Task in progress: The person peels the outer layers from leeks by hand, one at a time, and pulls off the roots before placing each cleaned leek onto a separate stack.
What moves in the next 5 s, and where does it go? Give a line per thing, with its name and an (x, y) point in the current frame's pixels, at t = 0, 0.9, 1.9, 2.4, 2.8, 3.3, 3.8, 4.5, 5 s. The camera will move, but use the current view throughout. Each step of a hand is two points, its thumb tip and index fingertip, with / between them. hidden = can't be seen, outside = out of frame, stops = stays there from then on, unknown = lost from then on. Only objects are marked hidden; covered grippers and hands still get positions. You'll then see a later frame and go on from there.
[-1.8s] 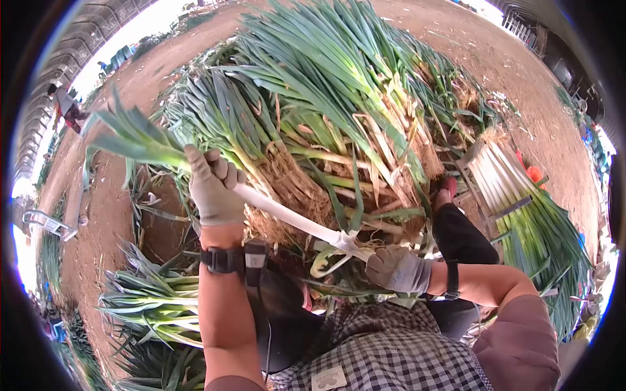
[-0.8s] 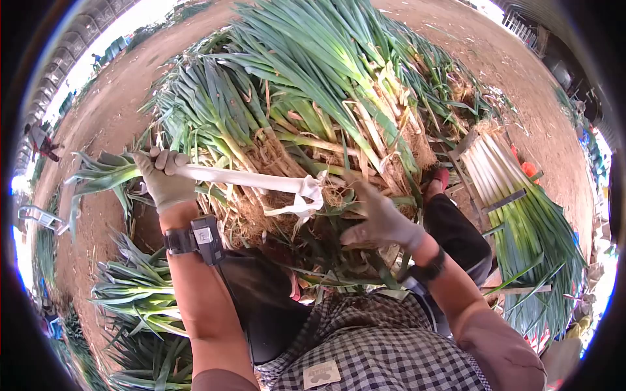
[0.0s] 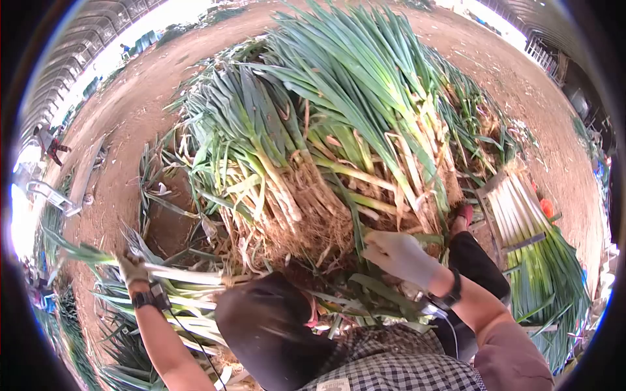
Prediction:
leek with long green leaves: hidden (291, 168) (346, 144) (318, 183) (353, 179) (374, 152) (314, 232) (214, 311) (254, 307)
left hand: (114, 247)/(128, 248) (303, 184)/(318, 195) (368, 174)/(384, 188) (397, 286)/(394, 284) (400, 245)/(400, 243) (421, 286)/(427, 289) (318, 234)/(320, 199) (193, 321)/(191, 298) (226, 314)/(235, 295)
right hand: (366, 255)/(367, 240) (378, 285)/(379, 262) (423, 279)/(396, 295) (445, 293)/(418, 321) (435, 296)/(407, 318) (450, 274)/(424, 283) (414, 293)/(412, 283) (442, 282)/(441, 278) (367, 313)/(359, 278)

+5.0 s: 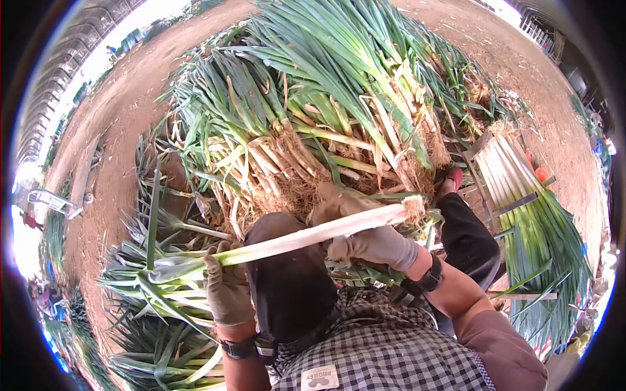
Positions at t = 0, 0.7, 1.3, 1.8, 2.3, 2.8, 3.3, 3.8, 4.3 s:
leek with long green leaves: (230, 257) (224, 269) (229, 285) (245, 292) (230, 292) (141, 253) (162, 255) hidden hidden
thick leek with broad leaves: hidden hidden hidden hidden hidden hidden (271, 93) (291, 156) (332, 135)
left hand: (202, 260)/(213, 245) (206, 280)/(198, 265) (220, 302)/(205, 294) (230, 325)/(219, 323) (201, 334)/(208, 329) (125, 258)/(123, 247) (147, 262)/(148, 258) (283, 169)/(286, 168) (348, 148)/(337, 145)
right hand: (330, 254)/(325, 222) (347, 207)/(347, 186) (283, 165)/(296, 162) (311, 221)/(313, 213) (324, 199)/(322, 184) (333, 175)/(340, 172) (291, 127)/(294, 130) (379, 249)/(391, 237) (391, 243)/(388, 231)

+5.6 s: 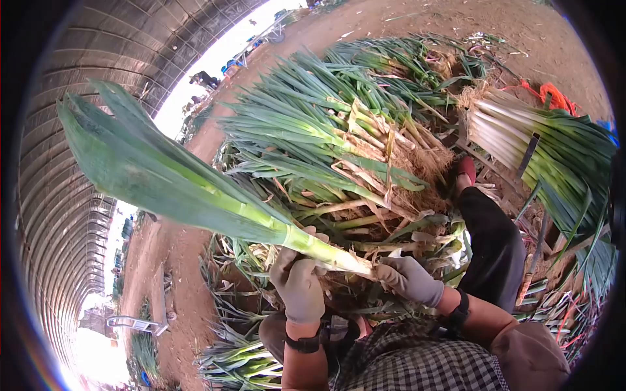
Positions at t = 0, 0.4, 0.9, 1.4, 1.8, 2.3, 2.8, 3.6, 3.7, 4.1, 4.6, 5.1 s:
thick leek with broad leaves: (274, 231) (285, 222) (291, 222) (274, 254) (276, 249) (269, 253) (258, 287) (240, 320) (237, 320) (235, 334) (248, 335) (254, 327)
left hand: (309, 252)/(312, 233) (306, 247)/(312, 247) (326, 250)/(334, 251) (328, 268)/(335, 264) (309, 265)/(315, 254) (368, 292)/(366, 292) (252, 278)/(260, 263) (233, 313)/(235, 304) (230, 313)/(233, 305) (211, 329)/(218, 327) (223, 322)/(223, 319) (232, 325)/(239, 328)
right hand: (379, 272)/(378, 276) (381, 269)/(381, 278) (387, 277)/(388, 293) (379, 284)/(379, 285) (374, 284)/(383, 282) (369, 283)/(374, 288) (344, 284)/(352, 261) (315, 295)/(315, 287) (323, 280)/(324, 281) (434, 235)/(433, 235) (305, 356)/(321, 347) (435, 289)/(431, 273)

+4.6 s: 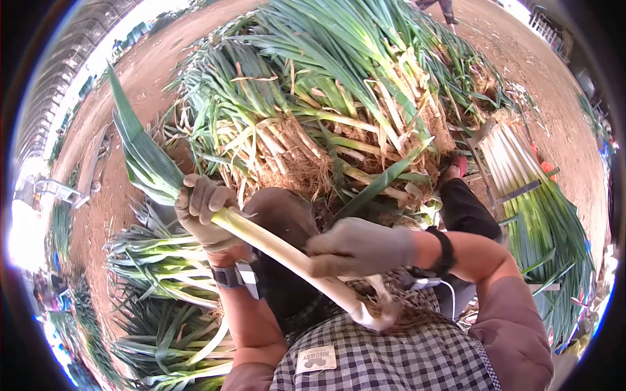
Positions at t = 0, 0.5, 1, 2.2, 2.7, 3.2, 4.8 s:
thick leek with broad leaves: (223, 217) (213, 211) (240, 234) (242, 281) (164, 268) (125, 340) hidden
left hand: (182, 189)/(185, 183) (184, 200)/(192, 207) (223, 230)/(228, 223) (248, 323)/(219, 318) (173, 255)/(190, 237) (122, 327)/(126, 324) (278, 123)/(284, 126)
right hand: (315, 272)/(326, 264) (454, 238)/(453, 222) (281, 189)/(291, 167) (389, 182)/(391, 170) (365, 215)/(365, 208) (397, 198)/(396, 185) (338, 164)/(350, 158)

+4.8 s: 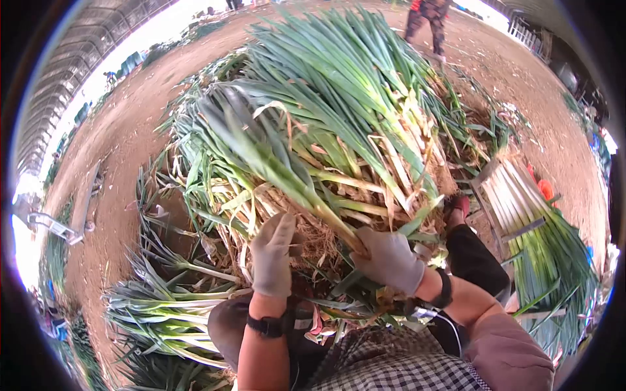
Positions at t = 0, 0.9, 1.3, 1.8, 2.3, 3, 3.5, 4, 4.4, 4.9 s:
slender leek with a dried leaf: (293, 184) (405, 192) (356, 204) (363, 221) (306, 238) (349, 214) (370, 176) (315, 280) (212, 290) (241, 300)
left hand: (286, 217)/(292, 214) (383, 261)/(387, 266) (354, 211)/(376, 216) (377, 226)/(385, 244) (372, 271)/(375, 269) (362, 249)/(361, 231) (384, 296)/(386, 288) (287, 252)/(311, 248) (169, 271)/(195, 265) (201, 271)/(222, 277)
right hand: (353, 254)/(365, 245) (436, 284)/(424, 269) (416, 288)/(398, 290) (429, 303)/(410, 326) (435, 312)/(417, 330) (415, 304)/(395, 309) (434, 282)/(432, 273) (403, 307)/(405, 286) (424, 307)/(425, 303) (327, 339)/(305, 341)

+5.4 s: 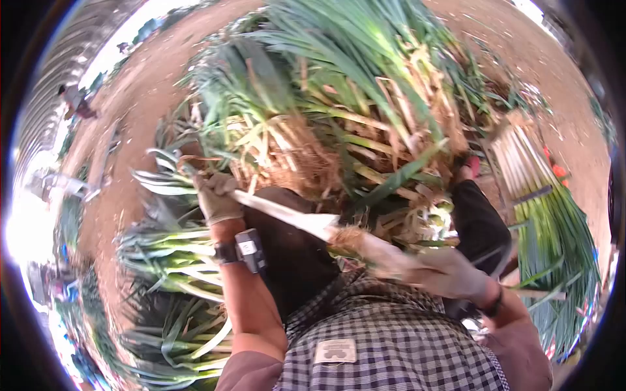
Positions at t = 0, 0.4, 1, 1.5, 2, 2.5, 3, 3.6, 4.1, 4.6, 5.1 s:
slender leek with a dried leaf: (225, 192) (219, 190) (213, 190) (186, 214) hidden hidden hidden hidden hidden hidden hidden
leek with fanned leaves: hidden hidden hidden hidden hidden (278, 115) (289, 89) (336, 104) (348, 94) (355, 99) (359, 134)
left hand: (193, 173)/(208, 176) (189, 174)/(211, 174) (187, 174)/(207, 171) (155, 200)/(169, 199) (132, 338)/(134, 338) (267, 143)/(277, 139) (274, 141)/(284, 145) (384, 186)/(385, 181) (348, 93)/(347, 99) (369, 118)/(364, 132) (410, 216)/(402, 235)
right hand: (411, 279)/(406, 276) (412, 219)/(415, 198) (342, 210)/(348, 207) (420, 228)/(420, 202) (378, 200)/(383, 192) (314, 151)/(319, 144) (343, 158)/(352, 158) (415, 186)/(413, 189) (420, 187)/(428, 177) (412, 195)/(423, 179) (405, 208)/(411, 185)

